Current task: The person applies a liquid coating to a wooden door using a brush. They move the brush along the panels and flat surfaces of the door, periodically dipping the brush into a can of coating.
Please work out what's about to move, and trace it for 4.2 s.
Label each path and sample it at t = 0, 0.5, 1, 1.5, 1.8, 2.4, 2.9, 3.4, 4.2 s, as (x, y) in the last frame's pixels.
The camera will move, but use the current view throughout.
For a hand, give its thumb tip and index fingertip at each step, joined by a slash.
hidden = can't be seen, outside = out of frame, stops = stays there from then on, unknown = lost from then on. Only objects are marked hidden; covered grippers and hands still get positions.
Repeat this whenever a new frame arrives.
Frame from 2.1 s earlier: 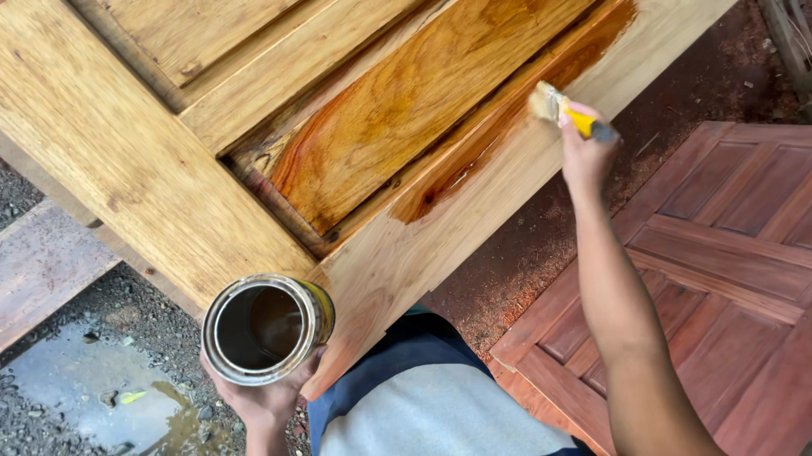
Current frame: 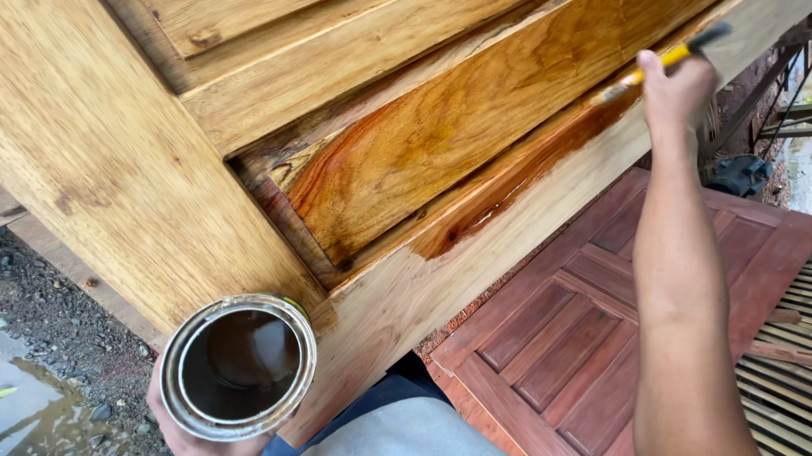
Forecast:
yellow-handled paintbrush: (647, 72) (602, 60) (443, 186) (430, 423) (517, 454) (552, 325) (510, 307) (453, 359) (460, 335)
open green and yellow can of varnish: hidden hidden (249, 385) (409, 385) (414, 398) (391, 436) outside outside outside
right hand: (639, 59)/(647, 65) (588, 52)/(613, 56) (438, 184)/(449, 184) (426, 428)/(423, 407) (513, 447)/(516, 445) (583, 325)/(565, 321) (521, 307)/(518, 300) (461, 359)/(465, 352) (458, 338)/(462, 327)

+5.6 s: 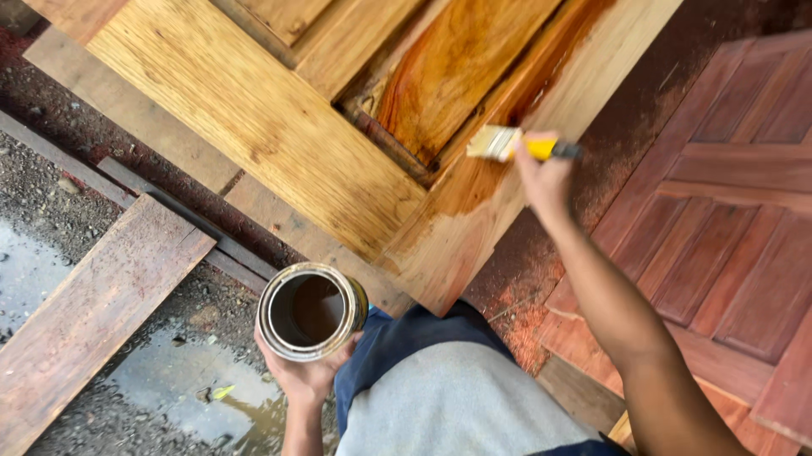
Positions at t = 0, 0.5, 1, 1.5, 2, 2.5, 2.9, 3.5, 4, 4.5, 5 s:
yellow-handled paintbrush: (521, 147) (485, 165) (427, 142) (467, 249) (430, 282) (388, 329) (457, 270) (491, 267) (461, 317) (509, 213) (568, 267)
open green and yellow can of varnish: (312, 312) (305, 310) (287, 304) (274, 316) (280, 330) (276, 334) (283, 331) (298, 327) (314, 315) (335, 319) (419, 307)
left hand: (262, 324)/(300, 286) (300, 324)/(274, 296) (325, 328)/(241, 296) (318, 343)/(231, 310) (342, 350)/(246, 319) (343, 357)/(247, 323) (346, 357)/(253, 320) (358, 361)/(275, 312) (369, 357)/(292, 303) (390, 359)/(313, 300) (432, 347)/(384, 278)
right hand: (510, 152)/(518, 149) (494, 146)/(499, 144) (423, 133)/(444, 142) (477, 237)/(480, 223) (416, 305)/(409, 300) (388, 322)/(383, 318) (449, 281)/(448, 275) (480, 280)/(481, 272) (457, 319)/(456, 311) (505, 221)/(507, 215) (567, 267)/(563, 255)

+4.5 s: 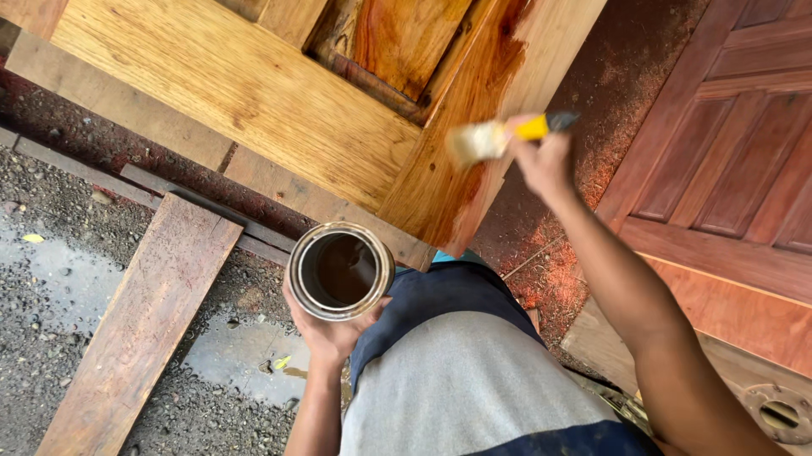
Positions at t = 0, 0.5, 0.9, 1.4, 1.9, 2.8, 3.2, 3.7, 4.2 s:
yellow-handled paintbrush: (510, 134) (575, 175) (537, 210) (628, 187) (579, 117) (517, 155) (592, 108) (592, 143) (588, 140)
open green and yellow can of varnish: (340, 271) (420, 246) (477, 233) (469, 222) (390, 236) (384, 238) (393, 234) (381, 244) (383, 242)
left hand: (402, 303)/(314, 255) (442, 285)/(379, 220) (487, 274)/(442, 199) (481, 266)/(429, 196) (378, 260)/(356, 218) (375, 256)/(360, 221) (411, 271)/(358, 223) (336, 240)/(374, 221) (343, 240)/(370, 218)
right hand: (507, 145)/(507, 138) (573, 174)/(569, 163) (519, 218)/(518, 191) (627, 176)/(626, 175) (565, 131)/(573, 119) (524, 149)/(528, 139) (591, 111)/(594, 108) (597, 125)/(602, 128) (573, 140)/(580, 144)

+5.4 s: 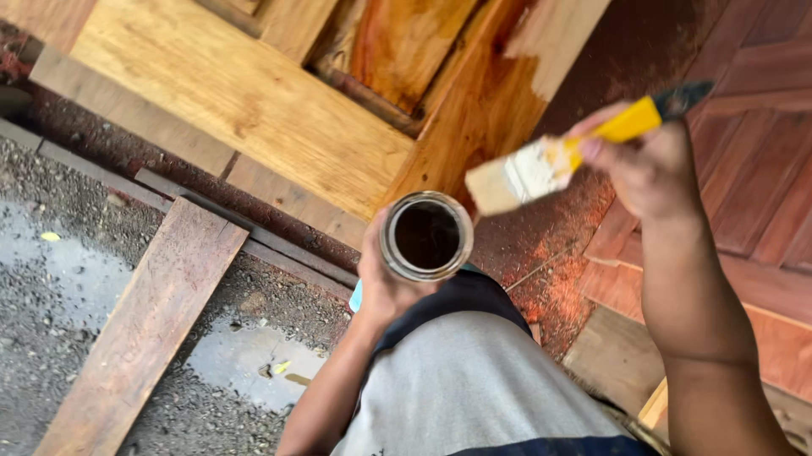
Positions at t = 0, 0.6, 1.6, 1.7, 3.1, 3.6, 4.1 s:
yellow-handled paintbrush: (577, 149) (548, 221) (545, 206) (505, 244) (447, 272) (501, 229) (657, 221)
open green and yellow can of varnish: (426, 237) (446, 227) (336, 259) (331, 253) (306, 268) (395, 280) (626, 235)
left hand: (441, 284)/(381, 214) (461, 270)/(405, 202) (368, 298)/(288, 225) (356, 302)/(285, 227) (248, 288)/(300, 245) (403, 316)/(367, 256) (634, 276)/(599, 204)
right hand: (572, 142)/(569, 136) (531, 213)/(542, 214) (530, 208)/(537, 203) (504, 245)/(508, 240) (451, 270)/(455, 264) (503, 225)/(507, 216) (646, 232)/(648, 214)

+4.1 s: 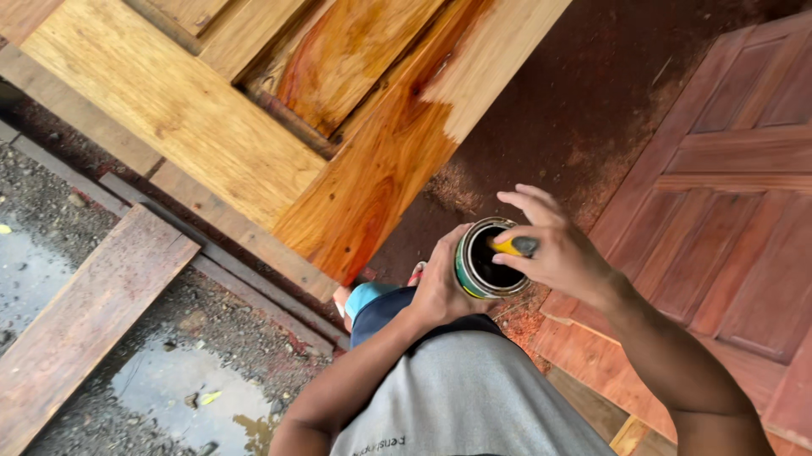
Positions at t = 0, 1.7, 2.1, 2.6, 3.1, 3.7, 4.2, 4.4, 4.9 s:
yellow-handled paintbrush: (510, 246) outside outside outside outside (533, 13) outside outside outside
open green and yellow can of varnish: (492, 260) (394, 118) (420, 98) (423, 101) (425, 102) (429, 101) (436, 91) (441, 88) (456, 99)
left hand: (500, 302)/(468, 227) (432, 147)/(366, 108) (460, 127)/(388, 82) (464, 129)/(395, 91) (447, 119)/(391, 93) (469, 125)/(389, 96) (477, 111)/(398, 82) (480, 112)/(400, 82) (488, 126)/(414, 86)
right hand: (501, 256)/(503, 239) outside outside (596, 5)/outside outside (533, 5)/outside outside outside outside

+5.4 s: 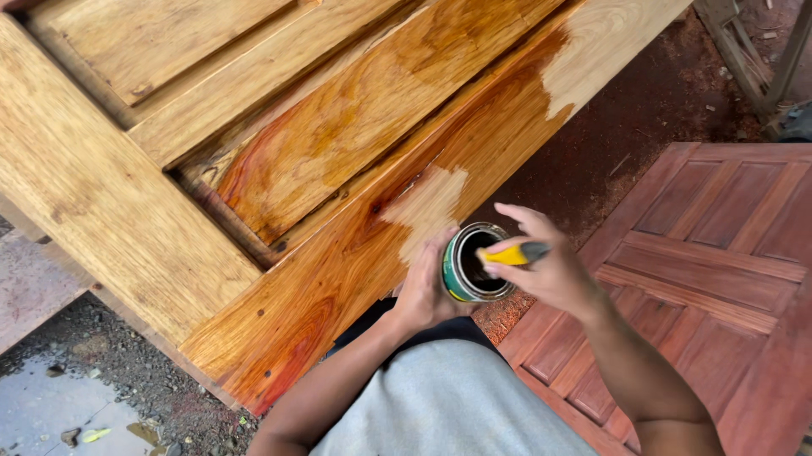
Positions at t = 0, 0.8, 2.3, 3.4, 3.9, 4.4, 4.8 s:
yellow-handled paintbrush: (507, 256) (580, 231) (498, 211) (387, 250) (366, 279) (424, 253) (621, 188)
open green and yellow can of varnish: (478, 263) (423, 246) (299, 280) (264, 301) (239, 302) (295, 297) (493, 260)
left hand: (481, 304)/(455, 229) (440, 289)/(387, 217) (345, 319)/(257, 265) (202, 323)/(259, 280) (257, 327)/(201, 292) (243, 304)/(290, 270) (503, 303)/(463, 233)
right hand: (496, 263)/(498, 227) (571, 229)/(574, 223) (481, 216)/(487, 213) (393, 250)/(386, 245) (369, 273)/(369, 264) (427, 243)/(431, 232) (631, 179)/(624, 171)

